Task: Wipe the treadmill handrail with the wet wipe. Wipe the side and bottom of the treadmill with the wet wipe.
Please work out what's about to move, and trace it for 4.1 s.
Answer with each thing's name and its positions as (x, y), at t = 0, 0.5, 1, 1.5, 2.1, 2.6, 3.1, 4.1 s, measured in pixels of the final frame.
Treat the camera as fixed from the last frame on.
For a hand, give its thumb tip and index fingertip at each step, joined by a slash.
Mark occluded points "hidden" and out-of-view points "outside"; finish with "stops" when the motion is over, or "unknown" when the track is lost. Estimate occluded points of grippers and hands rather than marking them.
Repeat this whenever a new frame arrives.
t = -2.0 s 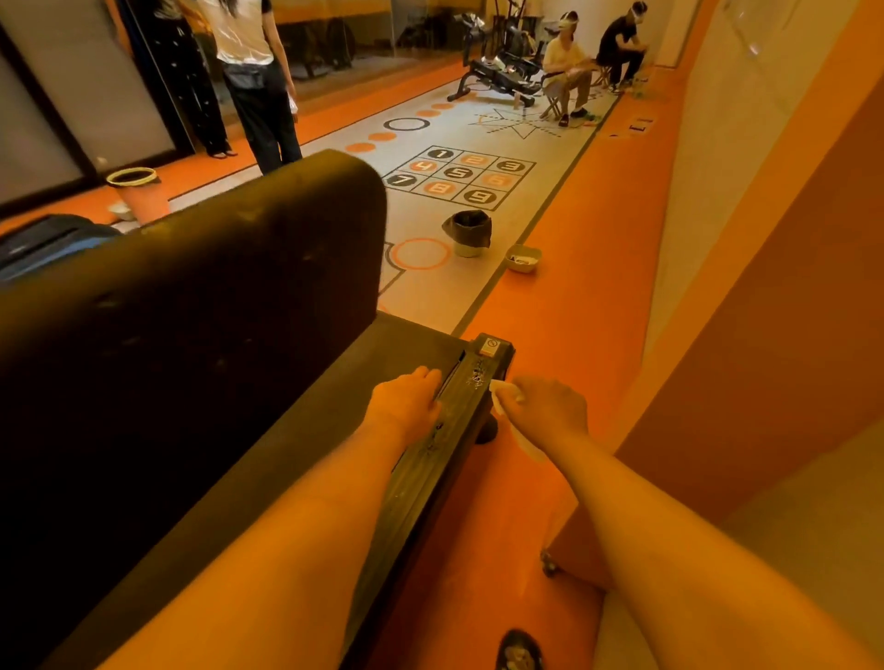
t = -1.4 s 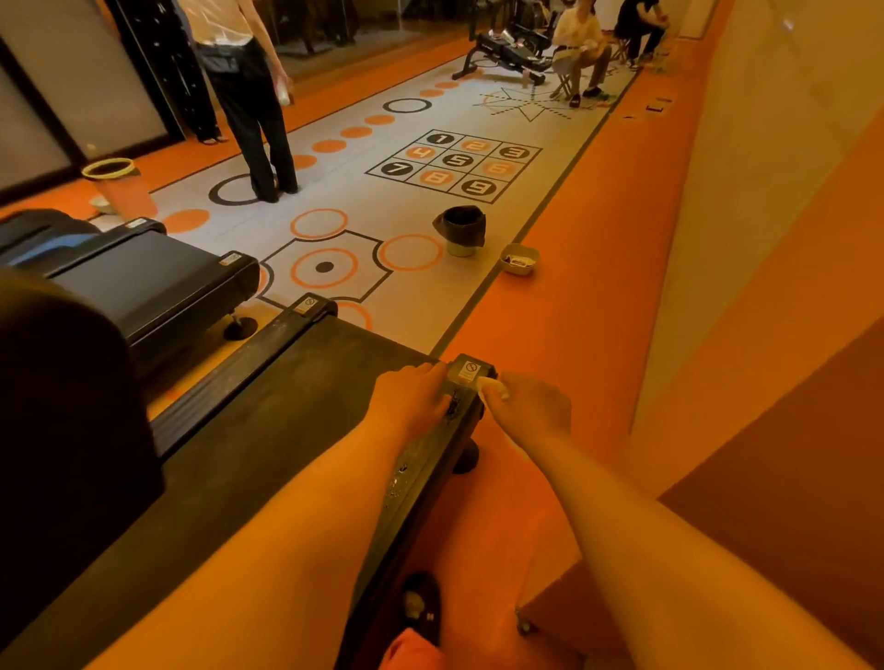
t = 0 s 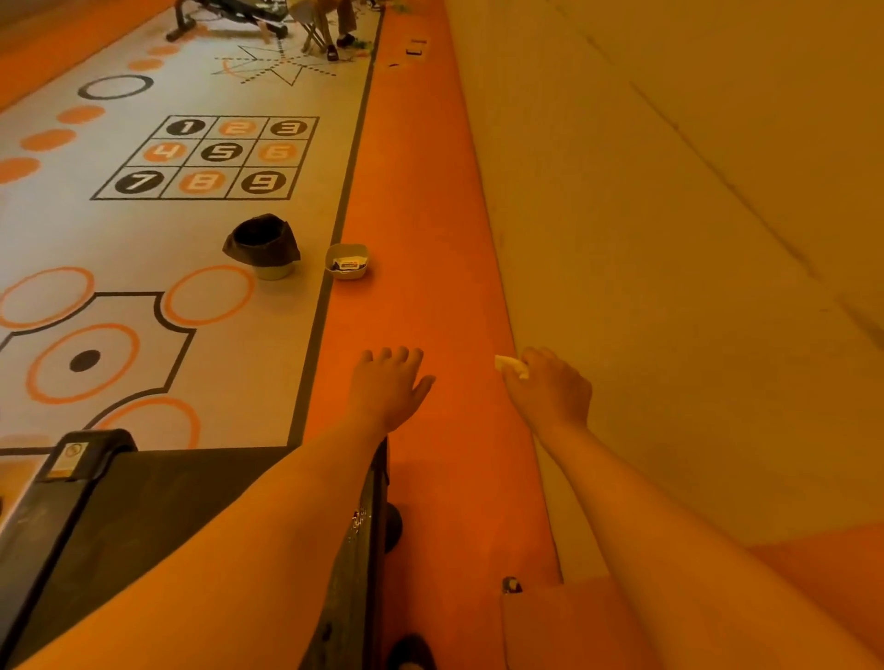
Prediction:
white wet wipe: (510, 365) (434, 289) (408, 174) (316, 143) (173, 146) (80, 135) outside outside
left hand: (431, 371)/(414, 350) (396, 317)/(387, 297) (376, 200)/(362, 193) (288, 167)/(276, 168) (156, 177)/(140, 186) (85, 165)/(67, 176) outside outside
right hand: (503, 358)/(523, 368) (431, 282)/(443, 286) (407, 168)/(418, 175) (314, 138)/(322, 144) (168, 138)/(176, 144) (77, 126)/(92, 131) outside outside

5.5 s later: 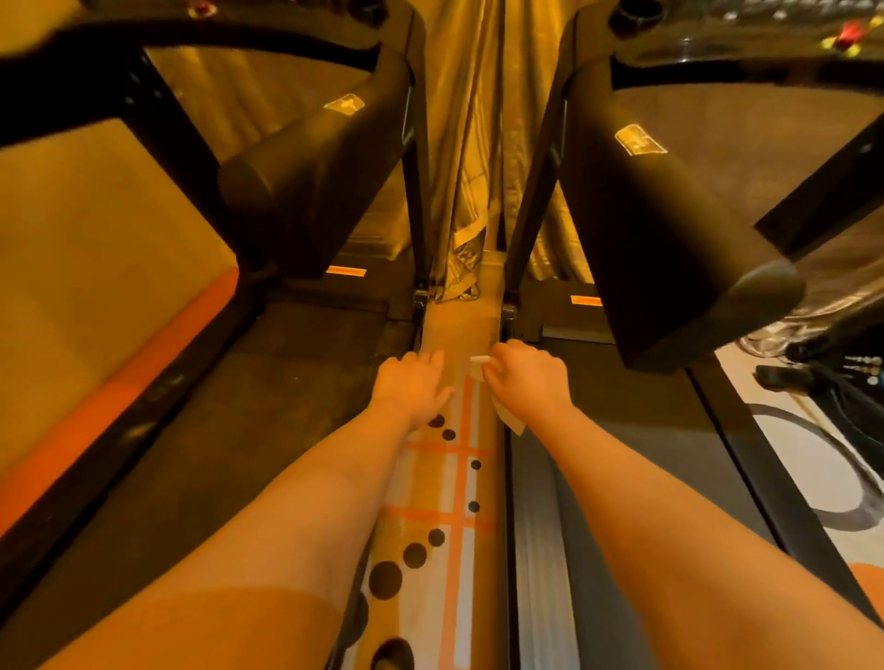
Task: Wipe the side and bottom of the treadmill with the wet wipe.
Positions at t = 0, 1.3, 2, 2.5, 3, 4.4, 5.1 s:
white wet wipe: (492, 378) (489, 175) (481, 158) (489, 143) (489, 144) (413, 124) (379, 128)
left hand: (453, 383)/(437, 357) (474, 173)/(465, 165) (474, 162)/(467, 155) (483, 149)/(480, 142) (486, 139)/(485, 140) (406, 113)/(406, 113) (367, 116)/(367, 119)
right hand: (487, 358)/(496, 366) (494, 166)/(496, 175) (484, 155)/(486, 161) (491, 139)/(495, 147) (491, 137)/(497, 145) (410, 119)/(410, 122) (378, 125)/(374, 130)

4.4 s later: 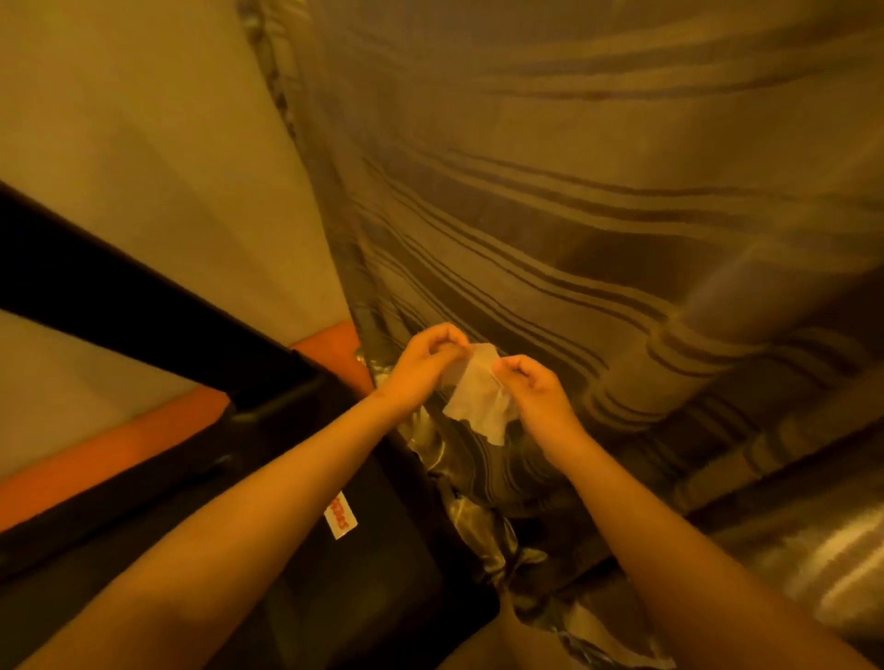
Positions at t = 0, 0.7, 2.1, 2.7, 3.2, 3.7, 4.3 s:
white wet wipe: (481, 394) (363, 363) (362, 594) (363, 627) (341, 663) outside outside
left hand: (467, 353)/(466, 354) (331, 323)/(331, 330) (302, 629)/(304, 629) (316, 650)/(297, 654) (302, 665)/outside (292, 661)/outside (357, 663)/outside
right hand: (492, 365)/(488, 374) (371, 349)/(369, 350) (347, 595)/(339, 594) (346, 609)/(341, 645) outside outside (325, 664)/outside

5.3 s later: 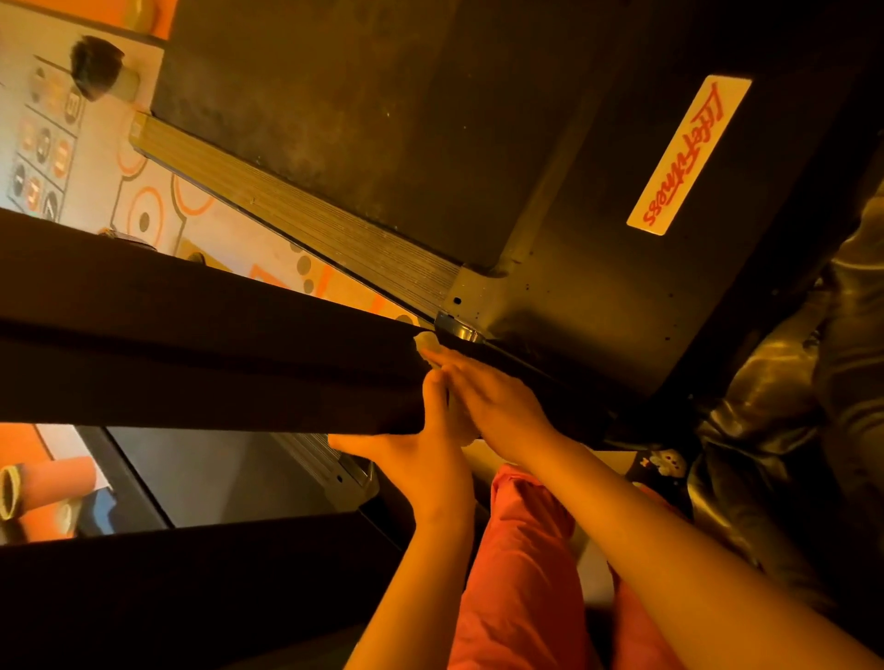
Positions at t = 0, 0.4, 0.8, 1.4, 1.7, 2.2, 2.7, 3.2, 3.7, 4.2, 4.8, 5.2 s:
white wet wipe: (437, 358) (502, 385) (562, 406) (576, 409) (500, 361) (487, 373) (509, 353) (450, 340) (476, 336) (515, 356) (567, 403) (554, 406)
left hand: (440, 376)/(337, 391) (436, 375)/(322, 399) (436, 376)/(319, 402) (435, 376)/(322, 401) (437, 376)/(324, 398) (436, 377)/(317, 407) (438, 380)/(323, 400) (438, 375)/(325, 396) (444, 378)/(328, 397) (442, 384)/(327, 403) (437, 381)/(329, 422) (440, 378)/(326, 411)
right hand: (447, 362)/(423, 342) (514, 377)/(492, 361) (566, 393)/(547, 378) (576, 404)/(561, 391) (502, 360)/(488, 356) (471, 367)/(447, 350) (483, 359)/(475, 343) (431, 355)/(426, 334) (449, 334)/(453, 338) (493, 355)/(491, 358) (547, 377)/(538, 373) (543, 383)/(529, 378)

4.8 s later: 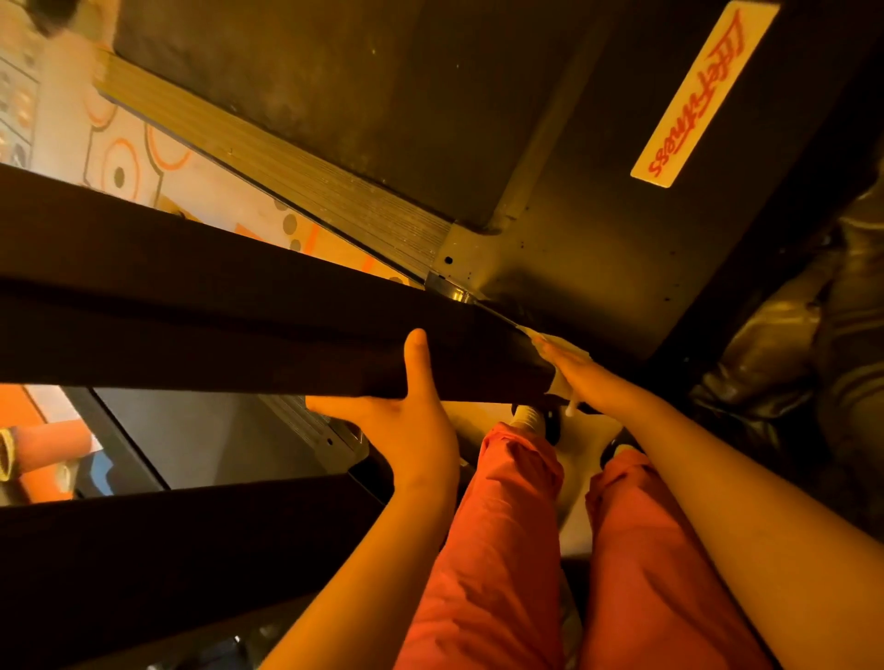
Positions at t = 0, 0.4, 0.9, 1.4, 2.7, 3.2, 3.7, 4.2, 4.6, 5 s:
white wet wipe: (561, 366) (547, 368) (422, 349) (413, 329) hidden (462, 320) (378, 271) (506, 336) (461, 354) (433, 357)
left hand: (423, 339)/(308, 383) (425, 336)/(304, 371) (356, 330)/(283, 306) (364, 318)/(307, 317) unknown
right hand: (541, 339)/(532, 335) (537, 345)/(522, 339) (423, 322)/(393, 301) (379, 302)/(367, 280) unknown

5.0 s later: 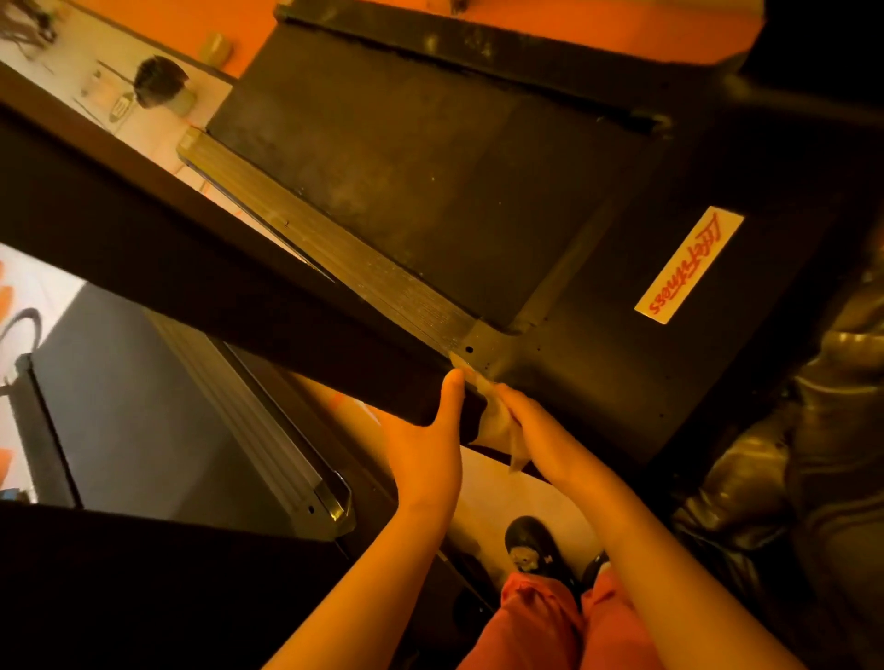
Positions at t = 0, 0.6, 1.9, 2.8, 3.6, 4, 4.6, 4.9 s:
white wet wipe: (493, 417) (449, 407) (415, 361) (402, 342) (428, 355) (483, 390) (451, 397) (444, 393)
left hand: (460, 376)/(435, 387) (411, 348)/(337, 327) (418, 347)/(388, 345) (405, 380)/(390, 402) (416, 350)/(387, 397) (412, 345)/(408, 415) (408, 341)/(406, 347) (420, 332)/(398, 368)
right hand: (494, 378)/(476, 373) (435, 353)/(418, 345) (404, 340)/(383, 315) (384, 317)/(376, 302) (409, 329)/(404, 318) (471, 373)/(466, 375) (421, 342)/(406, 332) (415, 336)/(409, 322)

